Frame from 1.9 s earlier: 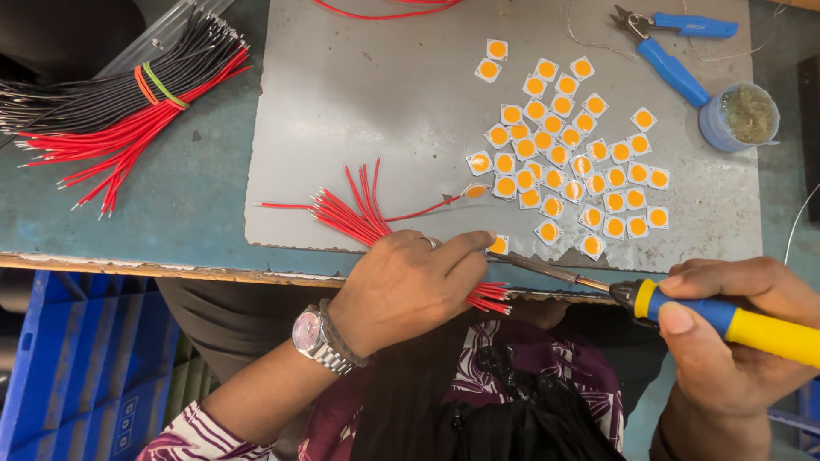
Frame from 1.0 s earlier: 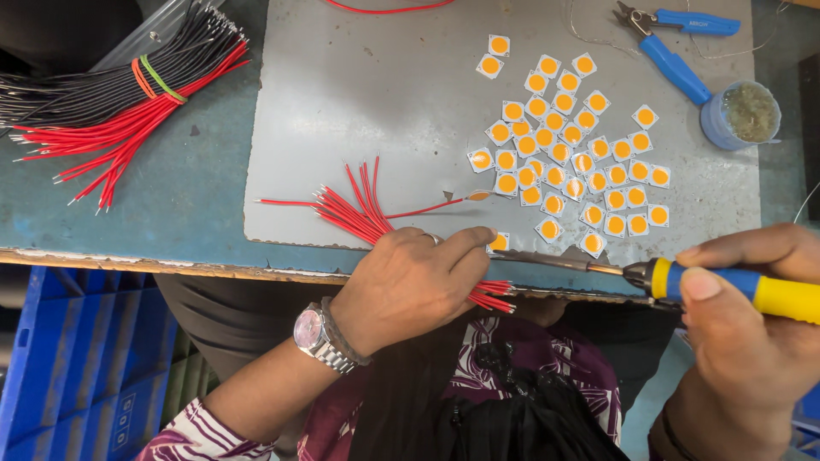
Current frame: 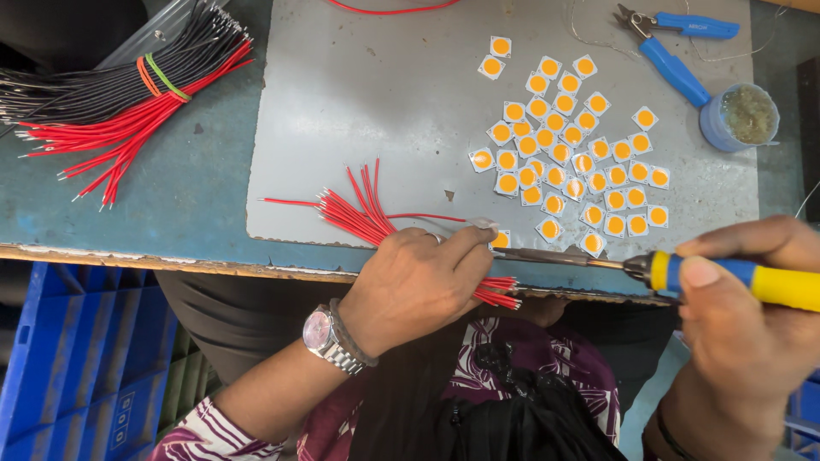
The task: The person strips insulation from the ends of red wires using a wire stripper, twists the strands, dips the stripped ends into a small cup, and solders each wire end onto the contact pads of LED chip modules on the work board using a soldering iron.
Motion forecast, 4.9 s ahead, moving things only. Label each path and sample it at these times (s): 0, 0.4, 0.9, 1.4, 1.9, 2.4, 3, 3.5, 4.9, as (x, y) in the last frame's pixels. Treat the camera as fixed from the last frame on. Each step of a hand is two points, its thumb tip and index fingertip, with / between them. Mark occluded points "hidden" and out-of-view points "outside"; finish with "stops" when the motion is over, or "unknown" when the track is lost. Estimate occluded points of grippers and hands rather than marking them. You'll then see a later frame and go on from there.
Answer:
yellow and blue soldering iron: (711, 275) (707, 272) (699, 267) (732, 266) (643, 200) (548, 137) (571, 159) (557, 189) (557, 204)
loose bunch of red wires: (397, 247) (397, 248) (397, 247) (397, 248) (311, 201) (321, 189) (344, 185) (369, 211) (381, 212)
square LED chip with yellow centre: (483, 223) (483, 223) (482, 222) (482, 222) (382, 127) (421, 125) (451, 100) (476, 115) (469, 101)
square LED chip with yellow centre: (500, 239) (499, 240) (499, 240) (499, 241) (404, 122) (408, 105) (417, 101) (419, 100) (406, 98)
square LED chip with yellow centre: hidden hidden hidden hidden hidden hidden (506, 201) (513, 221) (500, 227)
left hand: (468, 280)/(466, 262) (470, 280)/(467, 261) (470, 283)/(465, 262) (469, 283)/(469, 258) (370, 183)/(370, 159) (398, 171)/(382, 157) (404, 178)/(403, 168) (446, 242)/(453, 228) (454, 251)/(460, 234)
right hand: (697, 257)/(698, 260) (693, 257)/(696, 260) (680, 248)/(685, 252) (766, 265)/(744, 268) (600, 223)/(622, 189) (498, 183)/(512, 127) (503, 199)/(540, 142) (515, 229)/(529, 189) (508, 236)/(534, 187)

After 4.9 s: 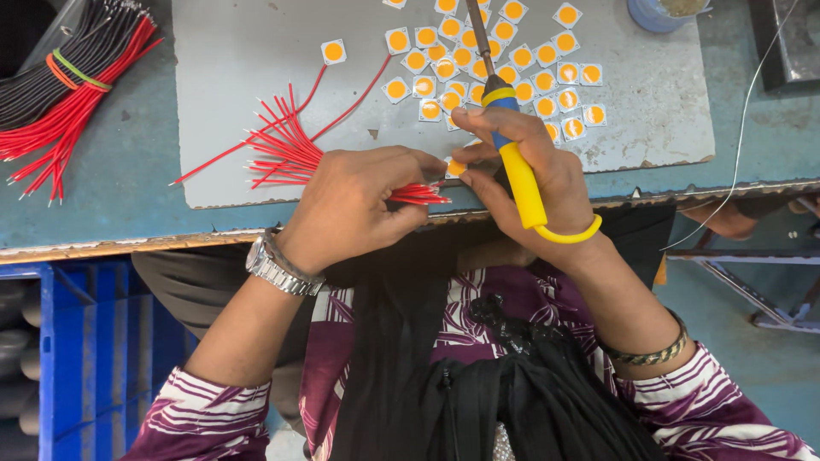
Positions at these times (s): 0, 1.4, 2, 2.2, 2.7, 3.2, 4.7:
yellow and blue soldering iron: (507, 131) (710, 183) (671, 184) (665, 183) (645, 178) (633, 165) (689, 125)
loose bunch of red wires: (336, 173) (343, 172) (344, 170) (345, 171) stops
left hand: (418, 200)/(419, 182) (428, 202)/(440, 170) (432, 205)/(443, 169) (434, 206)/(442, 169) (438, 206)/(446, 170) stops
right hand: (470, 176)/(476, 115) (753, 176)/(716, 171) (678, 178)/(665, 176) (658, 178)/(649, 169) (625, 175)/(626, 158) (611, 154)/(610, 146) (718, 116)/(702, 117)

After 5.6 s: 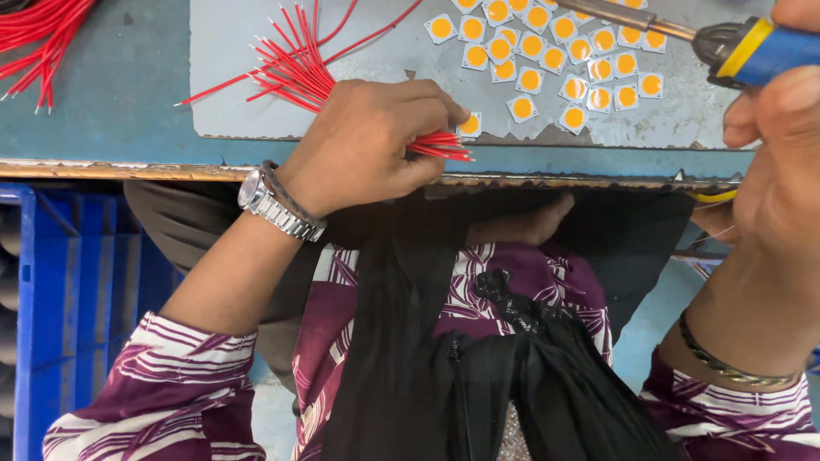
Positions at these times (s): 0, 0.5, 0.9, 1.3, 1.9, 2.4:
yellow and blue soldering iron: (756, 54) (731, 104) (733, 131) (713, 147) (689, 150) (665, 162)
loose bunch of red wires: (352, 109) (362, 112) (366, 113) (365, 116) (355, 127) (349, 139)
square LED chip with yellow centre: (469, 124) (475, 125) (478, 127) (476, 133) (469, 135) (463, 143)
left hand: (433, 152)/(448, 129) (443, 161)/(460, 124) (446, 158)/(460, 126) (449, 167)/(459, 132) (449, 178)/(451, 138) (439, 187)/(434, 155)
right hand: (788, 101)/(753, 103) (788, 113)/(752, 118) (786, 139)/(751, 137) (720, 135)/(712, 129) (666, 141)/(663, 131) (626, 149)/(633, 133)

